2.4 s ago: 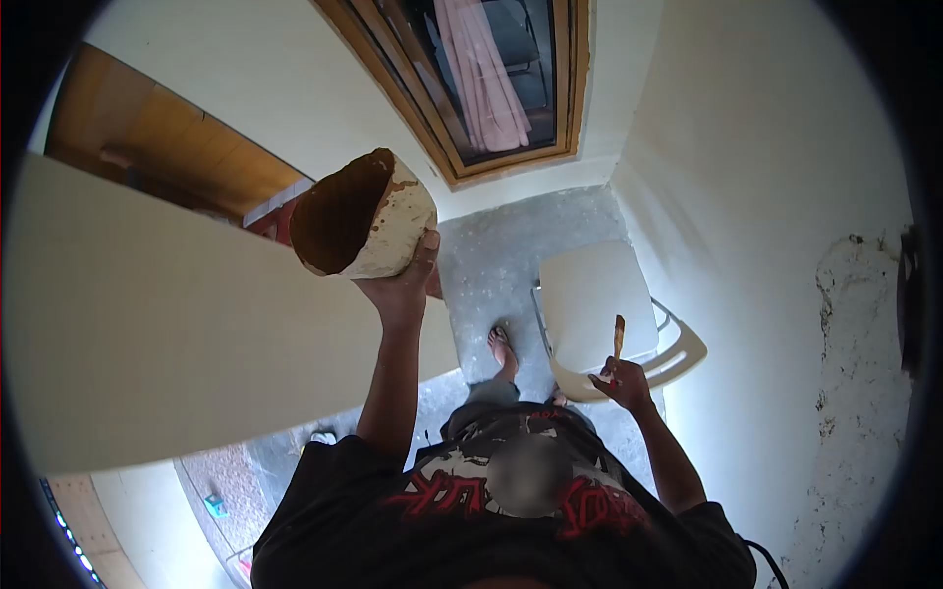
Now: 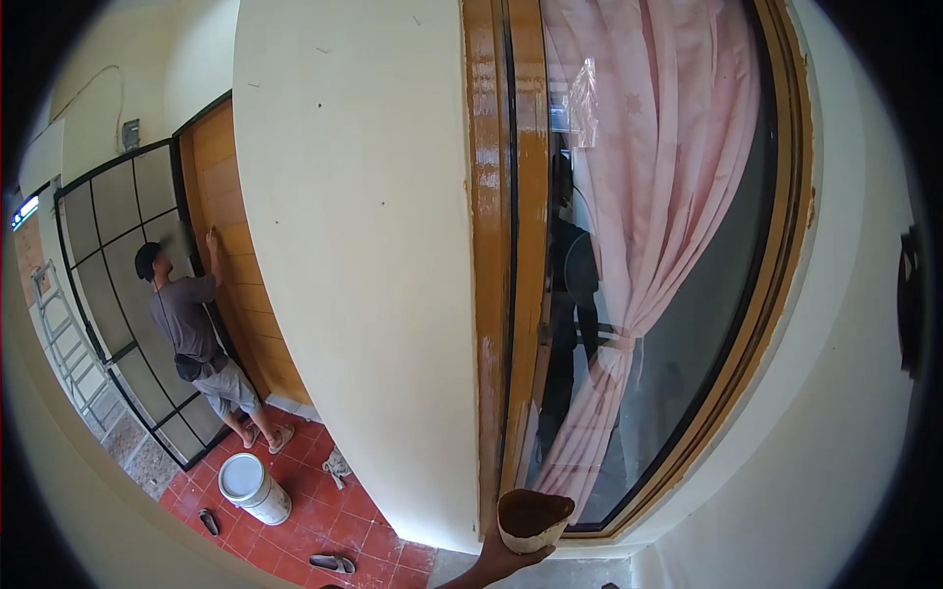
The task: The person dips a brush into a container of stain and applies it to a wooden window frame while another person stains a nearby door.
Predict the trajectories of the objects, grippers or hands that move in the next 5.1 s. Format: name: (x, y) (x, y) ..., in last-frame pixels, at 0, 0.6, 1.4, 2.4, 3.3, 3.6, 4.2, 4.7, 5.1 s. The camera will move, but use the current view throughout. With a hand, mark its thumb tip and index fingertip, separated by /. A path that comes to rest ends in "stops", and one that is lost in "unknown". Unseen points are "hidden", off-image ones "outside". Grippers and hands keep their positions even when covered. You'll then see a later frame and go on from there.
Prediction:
cut plastic stain container: (532, 521) (570, 503) (595, 468) (587, 483) (605, 486) (597, 470) (601, 466) (586, 463) (569, 468)
red-tipped wooden paintbrush: hidden (627, 525) (698, 421) (639, 446) (627, 458) (613, 457) (638, 431) (604, 443) (596, 438)
left hand: (555, 548)/(526, 500) (593, 525)/(560, 482) (623, 496)/(587, 459) (600, 508)/(574, 459) (624, 511)/(602, 461) (619, 491)/(596, 443) (613, 489)/(586, 442) (602, 483)/(572, 443) (584, 475)/(553, 450)
right hand: (616, 588)/(620, 587) (643, 508)/(643, 516) (715, 412)/(710, 419) (637, 453)/(640, 435) (625, 463)/(625, 450) (614, 462)/(609, 447) (624, 446)/(627, 427) (592, 450)/(598, 434) (593, 431)/(607, 436)

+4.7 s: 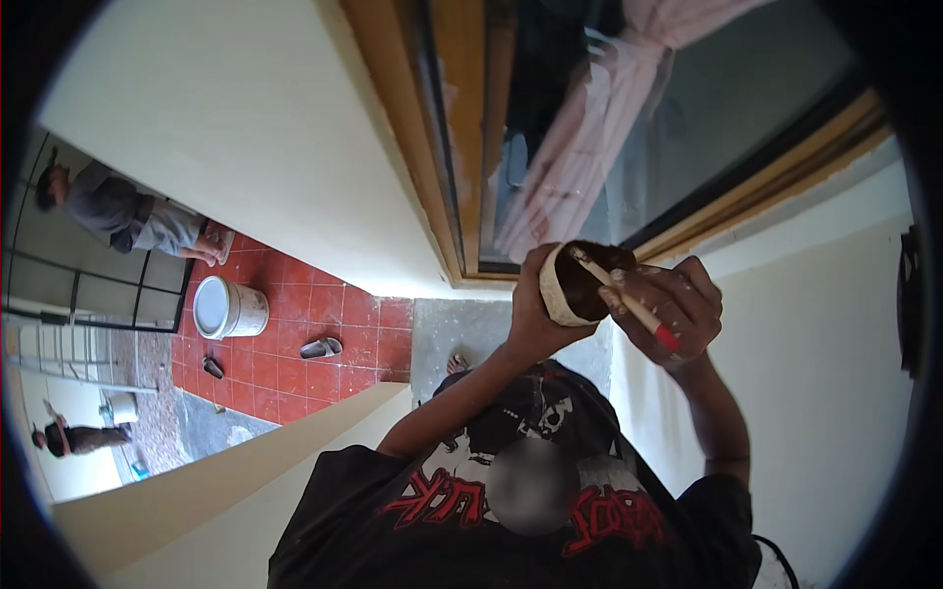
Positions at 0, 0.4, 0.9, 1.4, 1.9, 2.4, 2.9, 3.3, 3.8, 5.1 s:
cut plastic stain container: (578, 283) (550, 286) (523, 289) (530, 286) (568, 282) (635, 255) (666, 227) (668, 216) (405, 264) (208, 209)
red-tipped wooden paintbrush: (622, 297) (604, 266) (595, 288) (632, 320) (684, 289) (821, 251) (810, 205) hidden hidden hidden
left hand: (600, 319)/(556, 245) (573, 296)/(525, 257) (556, 302)/(493, 267) (548, 306)/(477, 275) (600, 315)/(533, 242) (665, 315)/(597, 203) (692, 295)/(623, 177) (710, 289)/(612, 165) (508, 299)/(362, 215) (258, 203)/(186, 206)
right hand: (597, 297)/(614, 280) (599, 250)/(623, 265) (583, 280)/(610, 290) (615, 316)/(631, 307) (683, 302)/(683, 277) (821, 265)/(850, 242) (811, 221)/(822, 185) unknown

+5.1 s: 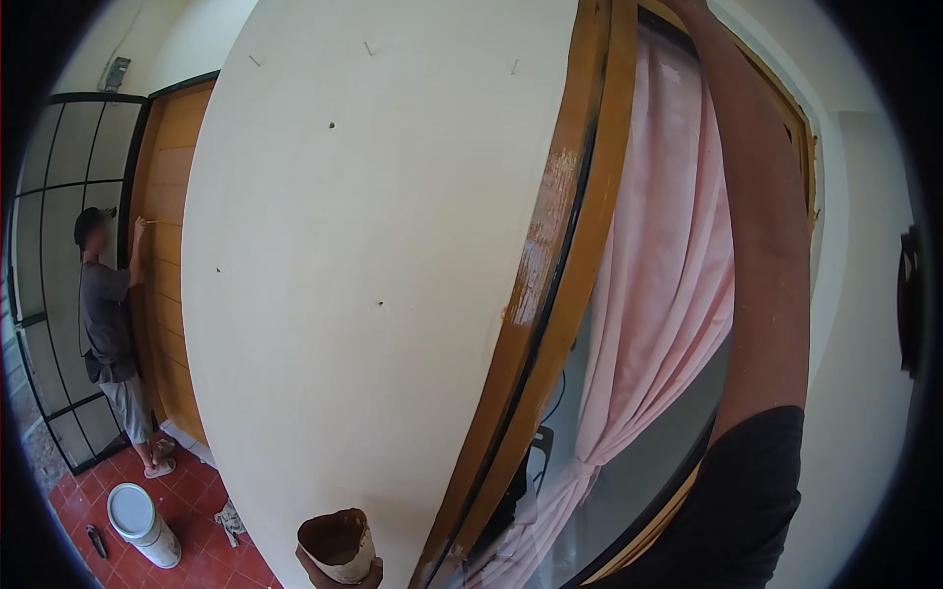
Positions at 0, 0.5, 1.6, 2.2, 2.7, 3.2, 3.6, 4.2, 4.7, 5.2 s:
cut plastic stain container: (336, 545) (325, 540) (329, 541) (327, 537) (323, 525) (309, 526) (303, 545) (321, 562) stops
red-tipped wooden paintbrush: hidden hidden hidden (624, 13) hidden hidden hidden (604, 28) (605, 32) hidden
left hand: (382, 560)/(311, 530) (367, 558)/(305, 523) (373, 555)/(307, 526) (372, 551)/(304, 521) (369, 540)/(302, 513) (354, 540)/(290, 509) (349, 559)/(281, 529) (366, 577)/(297, 544) stops
right hand: outside outside outside outside/(642, 6) outside outside outside (599, 14)/(622, 19) outside/(642, 4) outside

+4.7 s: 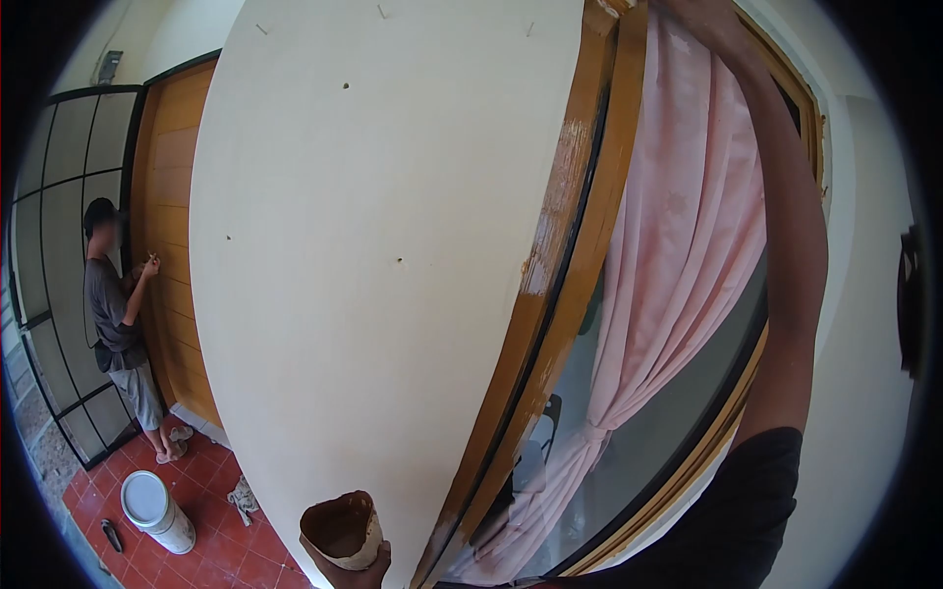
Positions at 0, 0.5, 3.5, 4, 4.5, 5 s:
cut plastic stain container: (340, 530) (343, 530) (344, 530) (385, 541) (550, 571) (598, 572)
red-tipped wooden paintbrush: (619, 4) hidden hidden hidden (640, 533) (670, 537)
left hand: (386, 543)/(314, 514) (386, 543)/(317, 515) (387, 545)/(317, 511) (429, 559)/(362, 526) outside/(529, 556) (620, 584)/(581, 561)

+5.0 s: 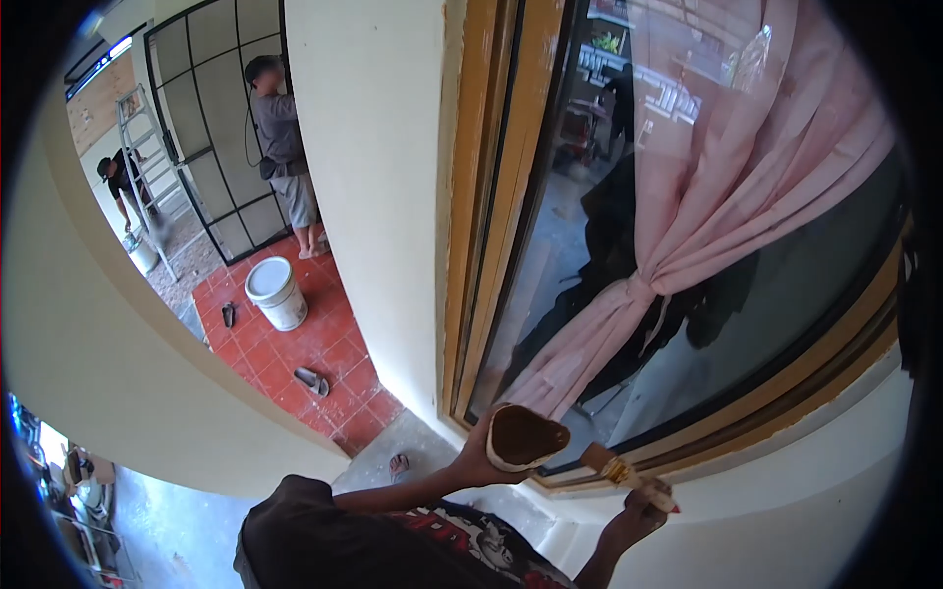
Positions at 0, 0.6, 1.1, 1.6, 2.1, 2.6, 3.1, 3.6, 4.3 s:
cut plastic stain container: (523, 439) (496, 462) (459, 452) (451, 453) (440, 453) (421, 452) (430, 439) (438, 429) (489, 384)
red-tipped wooden paintbrush: (631, 479) (544, 471) (476, 456) (458, 458) (459, 471) (446, 475) (436, 465) (501, 422) (518, 367)
left hand: (532, 477)/(515, 407) (505, 488)/(493, 428) (470, 481)/(461, 418) (462, 483)/(458, 422) (446, 484)/(446, 423) (426, 482)/(430, 422) unknown
right hand: (648, 486)/(639, 495) (534, 479)/(553, 459) (464, 462)/(474, 446) (454, 467)/(458, 447) (445, 469)/(457, 460) (440, 470)/(453, 468) (427, 463)/(443, 456) (506, 417)/(510, 417) (512, 364)/(521, 358)

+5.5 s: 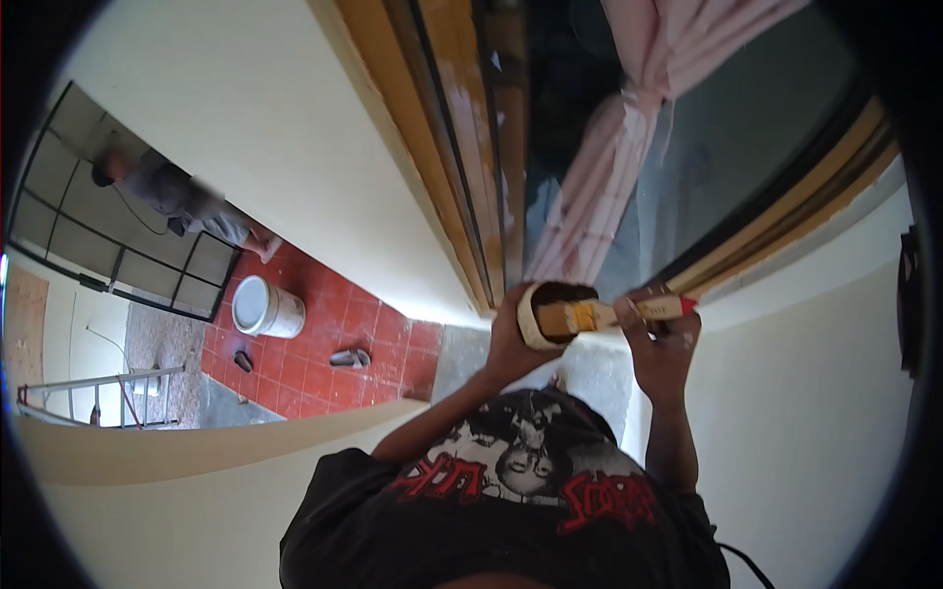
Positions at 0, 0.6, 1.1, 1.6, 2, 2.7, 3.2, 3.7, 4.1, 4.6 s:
cut plastic stain container: (553, 315) (540, 341) (514, 367) (394, 381) (343, 375) (329, 314) (312, 308) (293, 295) (279, 287) (279, 282)
red-tipped wooden paintbrush: (616, 312) (643, 326) (662, 329) (749, 122) hidden hidden hidden hidden hidden hidden
left hand: (569, 342)/(531, 283) (565, 373)/(518, 312) (539, 403)/(488, 334) (437, 412)/(362, 352) (387, 398)/(316, 353) (376, 331)/(305, 298) (357, 323)/(293, 293) (334, 304)/(274, 280) (314, 292)/(261, 277) (310, 288)/(257, 272)
right hand: (613, 308)/(622, 303) (655, 320)/(666, 319) (671, 319)/(675, 321) (819, 118)/(816, 110) unknown

